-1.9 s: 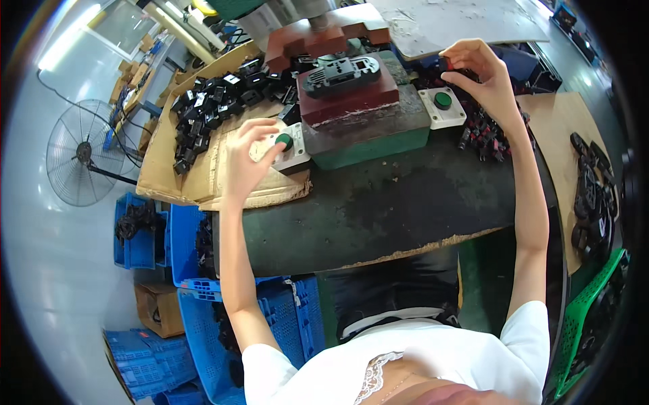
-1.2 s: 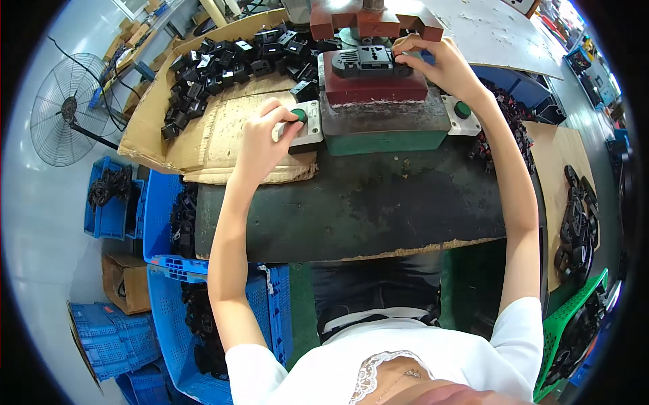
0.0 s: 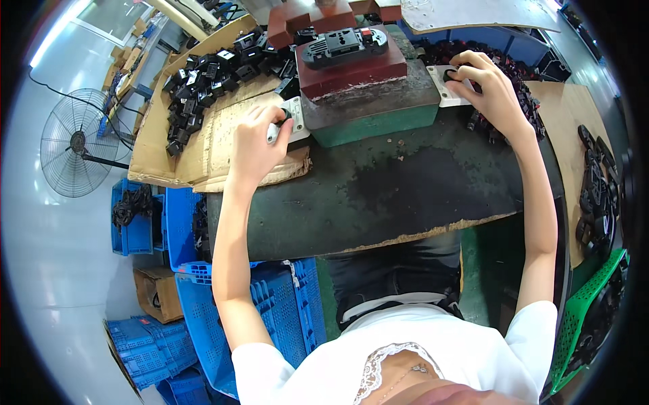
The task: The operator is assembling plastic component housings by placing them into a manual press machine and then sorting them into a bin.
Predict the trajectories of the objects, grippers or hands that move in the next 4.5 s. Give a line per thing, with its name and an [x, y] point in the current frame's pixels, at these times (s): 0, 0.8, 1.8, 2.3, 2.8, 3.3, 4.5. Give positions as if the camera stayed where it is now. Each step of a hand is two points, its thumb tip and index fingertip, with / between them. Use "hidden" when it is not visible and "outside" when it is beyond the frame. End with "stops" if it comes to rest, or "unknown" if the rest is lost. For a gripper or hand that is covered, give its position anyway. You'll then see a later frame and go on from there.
black oval power strip housing: [345, 48] [345, 48] [331, 62] [233, 123] [200, 171] [180, 218] hidden
black oval power strip housing: hidden [584, 139] [533, 62] [345, 36] [346, 44] stops
small red rocker switch: [367, 35] [367, 35] [363, 55] [247, 100] [205, 153] [187, 210] hidden
left hand: [289, 123]/[281, 121] [268, 116]/[266, 118] [324, 88]/[307, 49] [242, 149]/[208, 121] [215, 193]/[181, 171] [183, 230]/[146, 213] [200, 109]/[210, 105]
right hand: [454, 85]/[461, 78] [582, 133]/[590, 136] [543, 81]/[536, 47] [368, 54]/[341, 30] [358, 53]/[338, 40] [451, 57]/[433, 38] [498, 63]/[494, 64]

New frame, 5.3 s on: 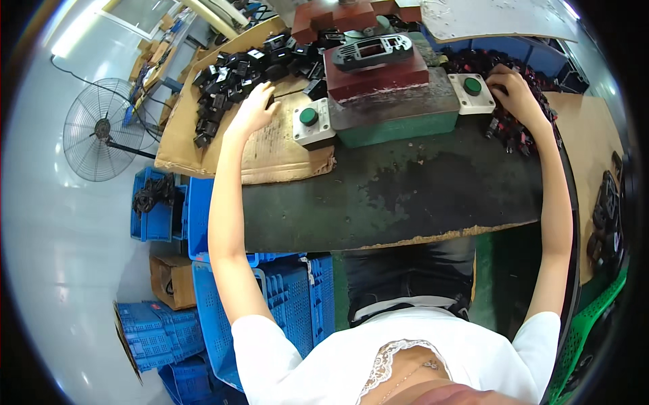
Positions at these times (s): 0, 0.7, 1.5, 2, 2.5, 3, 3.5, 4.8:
small red rocker switch: hidden hidden [496, 67] [492, 64] [493, 72] [408, 30] [397, 39] hidden
black square socket module: [270, 99] [268, 78] [360, 41] [369, 42] stops
left hand: [274, 102]/[271, 83] [270, 90]/[259, 72] [367, 56]/[355, 32] [374, 54]/[369, 38] [337, 84]/[331, 58] [320, 119]/[307, 115] [317, 115]/[309, 113] [319, 124]/[310, 126]
right hand: [494, 90]/[489, 81] [500, 95]/[491, 81] [497, 76]/[488, 61] [495, 76]/[489, 56] [494, 86]/[486, 54] [417, 40]/[411, 27] [406, 42]/[398, 33] [478, 90]/[468, 76]

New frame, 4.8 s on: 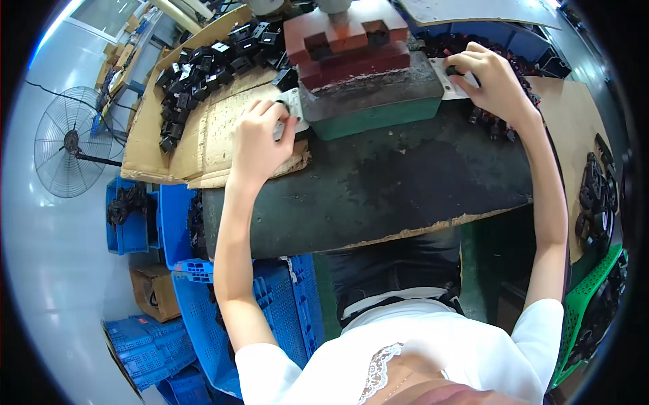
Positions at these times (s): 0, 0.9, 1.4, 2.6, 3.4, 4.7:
black oval power strip housing: [347, 38] [347, 38] [340, 33] [233, 151] [177, 212] hidden
black oval power strip housing: hidden [595, 133] [570, 61] [341, 36] stops
small red rocker switch: hidden [365, 31] [368, 26] [257, 122] [183, 192] hidden
black square socket module: [344, 32] [344, 32] [340, 32] [229, 155] [176, 213] hidden
left hand: [291, 118]/[281, 121] [268, 81]/[271, 69] [335, 56]/[320, 22] [252, 173]/[203, 148] [192, 222]/[157, 214] [222, 75]/[221, 67]
right hand: [458, 76]/[448, 62] [595, 134]/[595, 128] unknown

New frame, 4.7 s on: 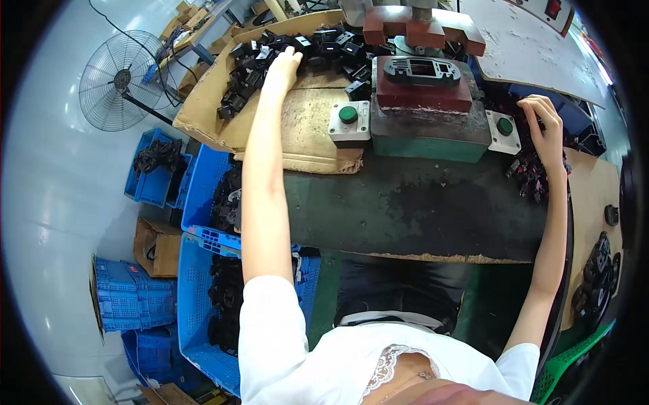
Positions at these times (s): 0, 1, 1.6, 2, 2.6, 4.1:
black square socket module: [296, 53] [298, 119] [304, 103] [379, 46] [416, 58] [423, 65]
left hand: [295, 66]/[297, 59] [291, 116]/[294, 106] [304, 113]/[299, 98] [380, 52]/[373, 37] [419, 73]/[420, 51] [363, 97]/[361, 82]
right hand: [527, 105]/[526, 102] [534, 103]/[534, 98] [529, 135]/[520, 124] [528, 138]/[516, 128] [525, 140]/[519, 127] [451, 66]/[452, 56]

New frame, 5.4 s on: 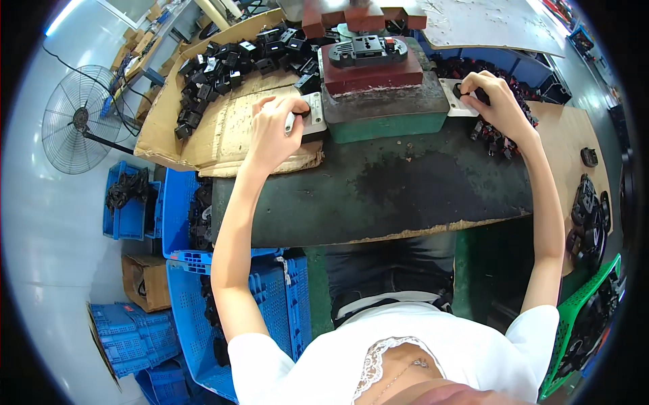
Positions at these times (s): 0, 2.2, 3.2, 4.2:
black oval power strip housing: [367, 52] [188, 159] hidden hidden
black oval power strip housing: hidden [585, 111] [368, 49] [366, 52]
small red rocker switch: [389, 45] [205, 137] hidden hidden
black square socket module: [368, 47] [186, 160] hidden hidden
left hand: [298, 117]/[304, 112] [198, 187]/[162, 169] [212, 101]/[211, 99] [251, 72]/[232, 65]
right hand: [468, 98]/[469, 89] [508, 36]/[503, 21] [376, 60]/[349, 47] [496, 67]/[486, 56]

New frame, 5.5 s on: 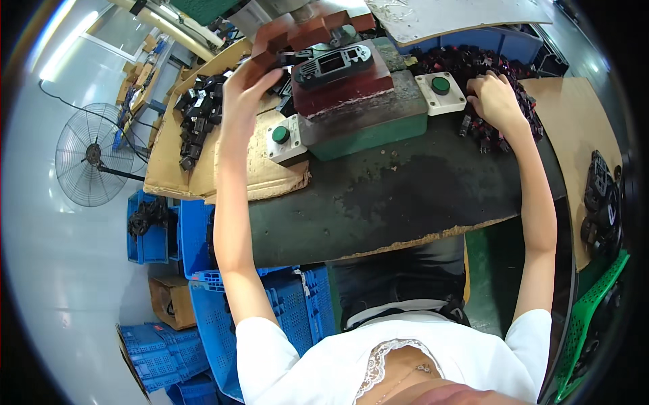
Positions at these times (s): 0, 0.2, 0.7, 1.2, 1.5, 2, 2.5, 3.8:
small red rocker switch: hidden hidden [457, 66] [384, 42] [352, 49] [353, 50] [355, 51] hidden
black square socket module: [285, 61] [306, 58] [328, 56] [328, 60] [329, 61] [329, 61] [329, 61] hidden
left hand: [277, 73]/[268, 54] [313, 69]/[302, 54] [331, 71]/[324, 55] [330, 76]/[316, 52] [287, 104]/[279, 87] [281, 144]/[279, 140] [284, 144]/[279, 138] [290, 146]/[272, 151]
right hand: [474, 98]/[474, 91] [471, 92]/[472, 86] [459, 66]/[456, 60] [392, 50]/[386, 34] [359, 51]/[356, 39] [359, 49]/[356, 44] [372, 46]/[364, 35] [448, 91]/[449, 82]

